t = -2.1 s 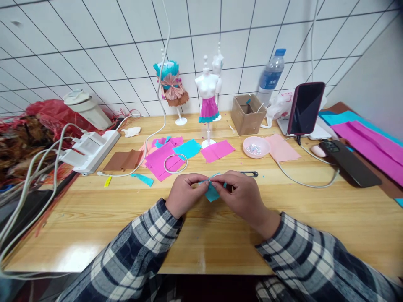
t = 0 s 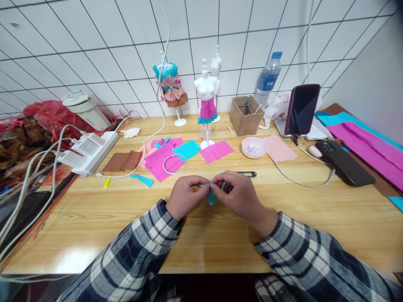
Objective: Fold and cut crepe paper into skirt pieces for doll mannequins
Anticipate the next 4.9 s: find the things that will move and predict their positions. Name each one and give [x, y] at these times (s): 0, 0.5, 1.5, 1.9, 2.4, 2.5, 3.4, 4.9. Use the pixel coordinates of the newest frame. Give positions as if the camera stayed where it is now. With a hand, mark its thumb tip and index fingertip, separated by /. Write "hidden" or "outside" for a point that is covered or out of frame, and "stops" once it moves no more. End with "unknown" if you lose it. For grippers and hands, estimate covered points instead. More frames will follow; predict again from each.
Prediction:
turquoise crepe paper piece: [212, 195] [215, 192] [202, 174] [193, 179] [172, 174] [173, 175] [195, 187] [195, 188]
long white tape backing strip: hidden hidden [222, 164] [223, 164] [226, 163] [226, 163] [249, 111] hidden
left hand: [212, 186]/[214, 188] [212, 185]/[213, 189] [190, 170]/[193, 167] [180, 173]/[180, 175] [161, 168]/[165, 163] [164, 169]/[167, 165] [184, 190]/[187, 186] [186, 175]/[186, 171]
right hand: [213, 186]/[212, 186] [215, 182]/[214, 183] [233, 160]/[234, 166] [237, 157]/[238, 162] [241, 155]/[242, 160] [241, 155]/[242, 160] [257, 104]/[257, 104] [214, 190]/[207, 190]

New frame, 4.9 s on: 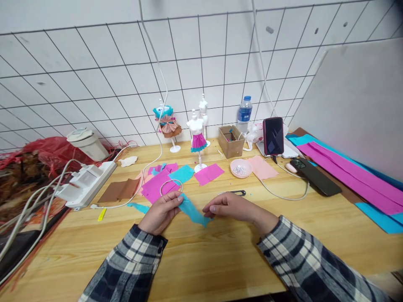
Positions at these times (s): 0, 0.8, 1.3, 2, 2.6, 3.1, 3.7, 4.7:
left hand: [183, 199]/[183, 196] [197, 211]/[201, 200] [199, 223]/[204, 214] [199, 215]/[202, 212] [198, 213]/[198, 212] [201, 214]/[194, 219] stops
right hand: [209, 211]/[203, 212] [203, 203]/[205, 208] [204, 203]/[206, 207] [202, 206]/[205, 210] [208, 199]/[207, 190] [203, 213]/[200, 213] [203, 214]/[200, 214] [205, 210]/[204, 213]

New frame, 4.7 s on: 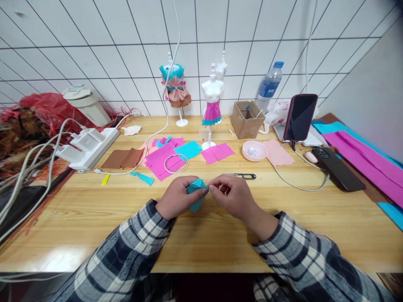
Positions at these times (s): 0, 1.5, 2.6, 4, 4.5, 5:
turquoise crepe paper piece: [196, 193] [194, 204] [206, 195] [209, 198] [215, 197] [211, 193]
left hand: [208, 191]/[199, 196] [205, 201]/[213, 193] [213, 202]/[205, 200] [205, 197]/[204, 190] [207, 200]/[211, 197] [205, 200]/[213, 193]
right hand: [211, 188]/[209, 190] [256, 114]/[252, 113] [217, 184]/[220, 186] [225, 207]/[219, 203] [226, 208]/[221, 203] [224, 205]/[217, 202]

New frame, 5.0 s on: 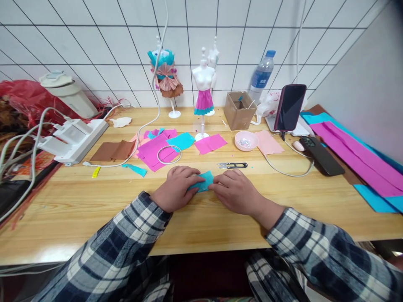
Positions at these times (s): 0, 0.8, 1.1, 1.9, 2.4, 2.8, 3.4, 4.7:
turquoise crepe paper piece: [204, 181] [201, 184] [194, 176] [193, 182] [199, 181] stops
left hand: [197, 188]/[205, 182] [198, 190]/[206, 181] [193, 179]/[196, 170] [194, 186]/[194, 176] [189, 192]/[192, 183] [189, 184]/[189, 177] [186, 179]/[191, 168] [186, 179]/[191, 166]
right hand: [216, 192]/[209, 190] [213, 188]/[203, 179] [213, 186]/[211, 186] [210, 188]/[205, 187] [218, 186]/[212, 186] [214, 181]/[213, 183] [212, 176]/[217, 183] [215, 179]/[220, 187]

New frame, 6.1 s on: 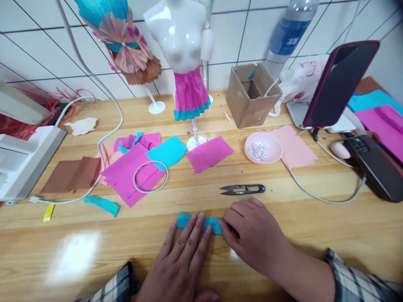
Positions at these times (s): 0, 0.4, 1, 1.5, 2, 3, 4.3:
turquoise crepe paper piece: [205, 224] [204, 223] [206, 222] [201, 220] [198, 214] [218, 236] [210, 231]
left hand: [218, 294]/[215, 231] [218, 296]/[215, 231] [215, 290]/[219, 232] [218, 294]/[214, 228] [206, 245]/[194, 192] [215, 244]/[220, 235] [207, 244]/[209, 235]
right hand: [224, 219]/[229, 229] [224, 222]/[232, 231] [228, 228]/[237, 229] [229, 219]/[229, 222] [222, 217]/[219, 216] [221, 241]/[213, 215] [230, 231]/[228, 225]

